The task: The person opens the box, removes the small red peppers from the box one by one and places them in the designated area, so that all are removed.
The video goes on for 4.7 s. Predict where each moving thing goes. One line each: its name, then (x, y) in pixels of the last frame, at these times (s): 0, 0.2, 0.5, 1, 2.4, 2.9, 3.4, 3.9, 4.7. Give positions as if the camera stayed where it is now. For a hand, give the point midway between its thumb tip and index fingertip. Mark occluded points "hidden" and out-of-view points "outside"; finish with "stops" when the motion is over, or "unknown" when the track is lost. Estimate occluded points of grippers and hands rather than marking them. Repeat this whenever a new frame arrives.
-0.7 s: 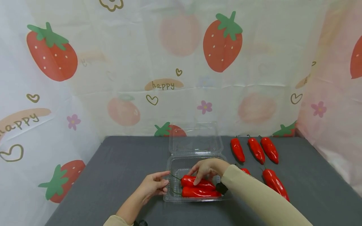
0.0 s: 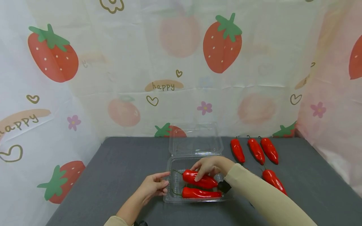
red pepper: (200, 179) (202, 175) (206, 171) (209, 167) (233, 159) (240, 157) (247, 156) (258, 156) (275, 157)
right hand: (189, 173) (191, 168) (194, 162) (199, 157) (222, 148) (230, 146) (237, 145) (247, 145) (263, 145)

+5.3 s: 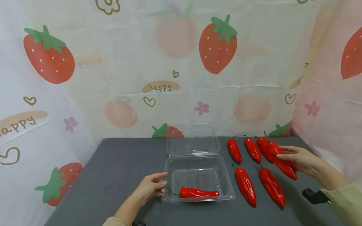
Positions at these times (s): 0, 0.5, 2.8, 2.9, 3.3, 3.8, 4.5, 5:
red pepper: (282, 160) (286, 164) hidden (289, 181) stops

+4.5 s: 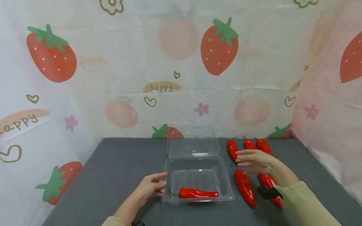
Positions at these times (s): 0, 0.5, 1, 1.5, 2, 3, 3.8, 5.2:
red pepper: (197, 193) (197, 193) (197, 193) (197, 193) (197, 193) (196, 186) (205, 164) (239, 153)
right hand: (230, 152) (216, 152) (202, 158) (191, 170) (186, 180) (184, 178) (197, 153) (232, 141)

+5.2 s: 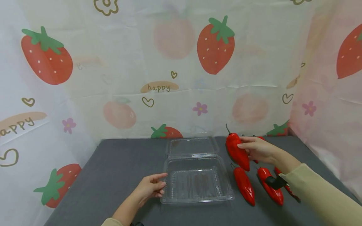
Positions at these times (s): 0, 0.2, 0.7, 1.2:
red pepper: (238, 151) (246, 151) (263, 150) (277, 152)
right hand: (231, 139) (237, 138) (254, 137) (265, 139)

